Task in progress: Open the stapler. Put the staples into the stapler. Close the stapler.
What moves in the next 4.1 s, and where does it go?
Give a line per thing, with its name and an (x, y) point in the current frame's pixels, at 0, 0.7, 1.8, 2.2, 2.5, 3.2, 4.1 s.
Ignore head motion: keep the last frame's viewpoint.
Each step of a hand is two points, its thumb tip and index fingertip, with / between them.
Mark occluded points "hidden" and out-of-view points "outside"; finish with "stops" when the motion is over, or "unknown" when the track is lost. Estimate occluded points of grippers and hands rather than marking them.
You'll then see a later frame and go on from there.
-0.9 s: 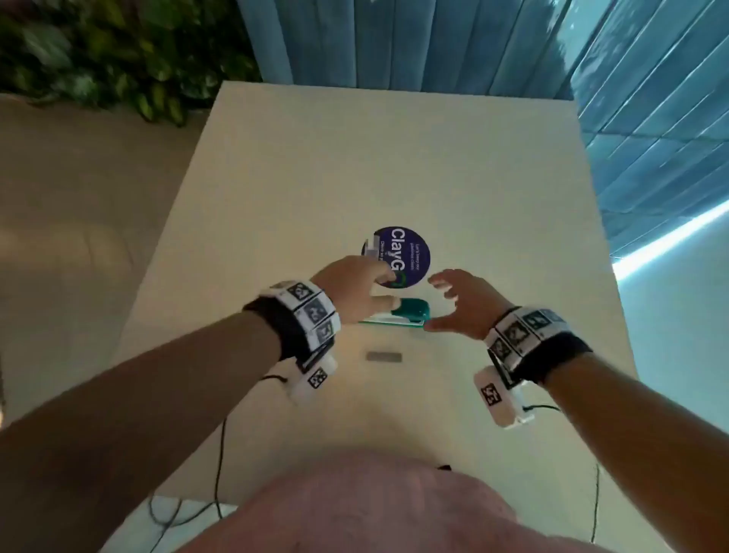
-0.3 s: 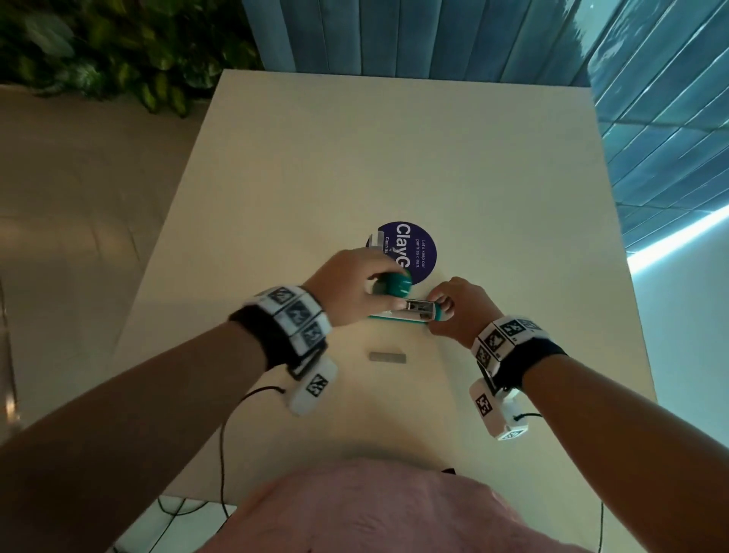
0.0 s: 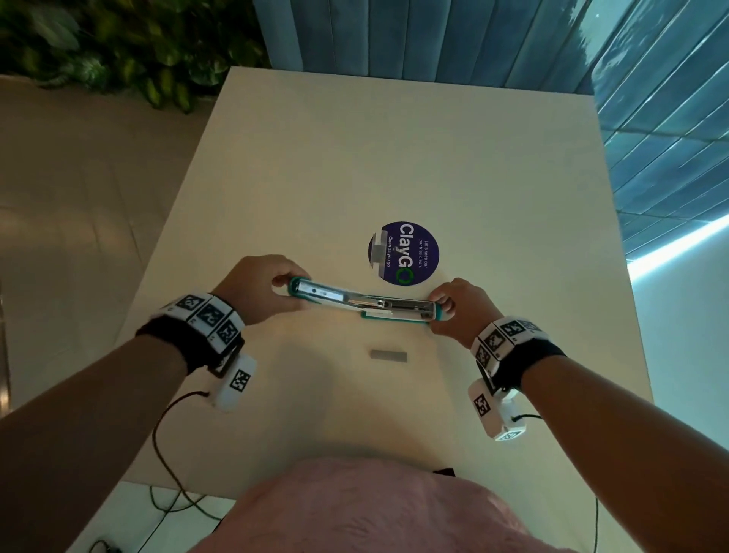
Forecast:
teal and white stapler: (382, 304) (378, 307) (377, 306) (376, 306) (383, 304) (413, 310) (403, 310)
silver strip of staples: (388, 356) (389, 357) (408, 304) (410, 307) (410, 307) hidden hidden
left hand: (307, 306)/(311, 283) (308, 317)/(308, 295) (308, 316)/(310, 294) (308, 317)/(309, 293) (327, 293)/(328, 265) (417, 315)/(425, 290) (378, 315)/(381, 294)
right hand: (429, 327)/(428, 305) (380, 364)/(378, 348) (408, 302)/(402, 305) (422, 323)/(421, 302) (421, 323)/(421, 303) (423, 323)/(424, 303) (427, 335)/(435, 297)

